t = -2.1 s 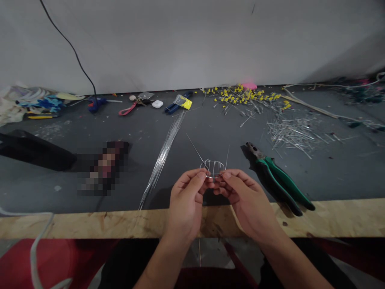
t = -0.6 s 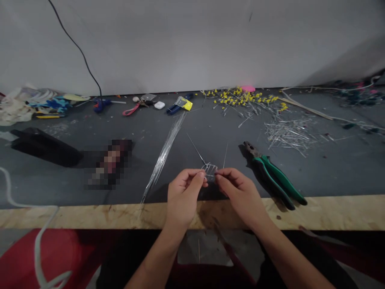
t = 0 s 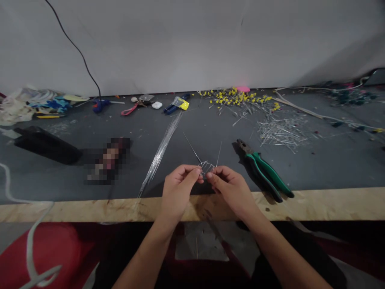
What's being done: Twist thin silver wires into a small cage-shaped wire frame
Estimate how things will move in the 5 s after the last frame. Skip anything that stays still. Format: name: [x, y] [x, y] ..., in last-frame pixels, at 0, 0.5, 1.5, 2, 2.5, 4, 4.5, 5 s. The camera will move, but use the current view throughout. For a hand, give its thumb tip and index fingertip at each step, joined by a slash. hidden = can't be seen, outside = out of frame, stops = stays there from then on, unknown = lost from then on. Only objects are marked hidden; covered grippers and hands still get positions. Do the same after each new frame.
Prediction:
small silver wire cage frame: [206, 169] [205, 165] [202, 164] [201, 164] [202, 163] [202, 161] stops
left hand: [199, 169]/[202, 169] [199, 168]/[201, 167] [196, 165]/[198, 167] [196, 166]/[197, 166] [196, 165]/[197, 165] [195, 164]/[197, 164] [195, 164]/[197, 164] [191, 162]/[193, 161]
right hand: [207, 173]/[209, 178] [208, 171]/[208, 169] [206, 170]/[206, 172] [205, 169]/[204, 171] [207, 167]/[207, 167] stops

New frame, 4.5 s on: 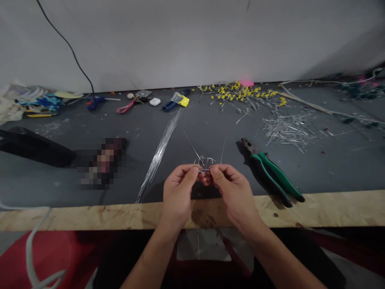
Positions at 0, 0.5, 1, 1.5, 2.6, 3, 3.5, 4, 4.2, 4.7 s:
left hand: [198, 168]/[199, 168] [193, 165]/[194, 165] [202, 172]/[200, 168] [204, 173]/[202, 168] [208, 174]/[206, 163] [209, 175]/[208, 165] [208, 174]/[207, 162] [197, 166]/[199, 164] [194, 165]/[194, 166] [191, 164]/[193, 166]
right hand: [212, 168]/[209, 171] [211, 169]/[211, 170] [210, 174]/[210, 174] [209, 176]/[208, 177] [211, 177]/[209, 178] [212, 178]/[212, 178] [212, 176]/[210, 178] [214, 172]/[212, 173] [213, 170]/[212, 172] [210, 173]/[210, 171]

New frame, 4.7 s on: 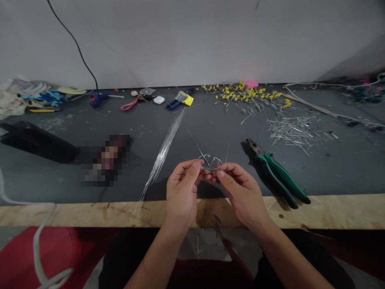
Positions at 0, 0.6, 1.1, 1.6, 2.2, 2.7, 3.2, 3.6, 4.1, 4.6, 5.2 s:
small silver wire cage frame: [211, 163] [212, 164] [211, 165] [211, 165] [211, 168] [212, 169] [211, 170] [206, 167] [207, 168] [208, 168] [213, 174]
left hand: [199, 162]/[201, 165] [201, 164]/[201, 164] [199, 165]/[198, 163] [201, 168]/[199, 164] [201, 164]/[200, 163] [202, 164]/[206, 168] [201, 165]/[201, 165] [195, 162]/[197, 165] [198, 163]/[199, 164] [199, 163]/[200, 165] [209, 175]/[212, 173]
right hand: [218, 172]/[217, 170] [218, 173]/[217, 172] [218, 173]/[218, 174] [213, 173]/[213, 179] [210, 178]/[212, 179] [213, 177]/[216, 182] [213, 178]/[214, 182] [212, 176]/[211, 176] [213, 176]/[211, 179] [214, 176]/[213, 181] [213, 178]/[215, 180]

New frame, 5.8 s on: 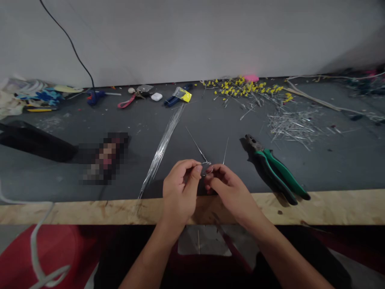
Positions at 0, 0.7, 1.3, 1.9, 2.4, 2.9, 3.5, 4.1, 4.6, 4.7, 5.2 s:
small silver wire cage frame: [205, 169] [207, 175] [207, 177] [206, 176] [210, 171] [219, 157] [220, 138] [208, 136] stops
left hand: [199, 167]/[202, 166] [200, 172]/[204, 170] [201, 171]/[202, 171] [199, 169]/[199, 170] [202, 167]/[200, 167] [210, 155]/[208, 154] [209, 140]/[208, 138] [196, 138]/[198, 137] [199, 140]/[201, 139] [200, 140]/[202, 139] [201, 141]/[198, 139]
right hand: [207, 177]/[208, 174] [208, 182]/[203, 187] [210, 186]/[206, 191] [211, 187]/[207, 193] [216, 183]/[213, 181] [225, 162]/[222, 163] [231, 139]/[228, 145] [218, 137]/[215, 142] [219, 138]/[217, 141] [220, 137]/[219, 141] [222, 134]/[217, 139]

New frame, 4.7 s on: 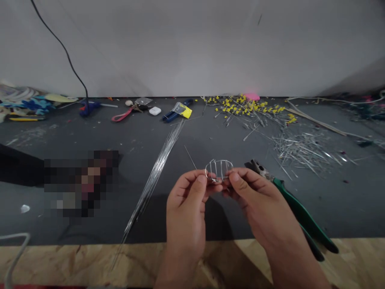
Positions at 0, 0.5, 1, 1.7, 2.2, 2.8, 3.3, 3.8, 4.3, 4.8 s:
small silver wire cage frame: [219, 170] [216, 171] [216, 170] [219, 172] [224, 175] [220, 173] [222, 174] [225, 177] [226, 177] [225, 181]
left hand: [204, 175]/[207, 174] [204, 175]/[201, 172] [203, 176]/[199, 171] [207, 177]/[204, 172] [211, 181]/[207, 176] [207, 178]/[203, 171] [210, 179]/[208, 173] [212, 181]/[211, 176] [213, 183]/[214, 177] [217, 187]/[214, 184]
right hand: [229, 173]/[227, 176] [232, 170]/[225, 174] [229, 171]/[226, 171] [234, 174]/[232, 179] [238, 177]/[235, 186] [232, 172]/[229, 178] [231, 174]/[226, 173] [231, 175]/[226, 173] [233, 176]/[229, 175] [231, 178]/[226, 180]

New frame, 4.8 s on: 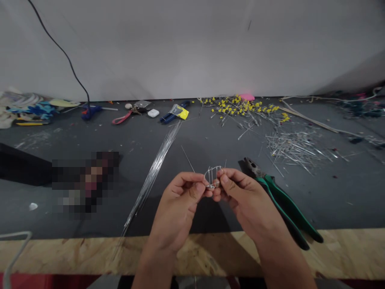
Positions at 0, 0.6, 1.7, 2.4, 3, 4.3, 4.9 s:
small silver wire cage frame: [213, 177] [209, 169] [209, 174] [210, 174] [209, 175] stops
left hand: [205, 182]/[203, 179] [200, 177]/[201, 172] [204, 180]/[199, 178] [203, 179]/[203, 178] [204, 178]/[199, 175] [203, 179]/[192, 170] [204, 183]/[195, 168]

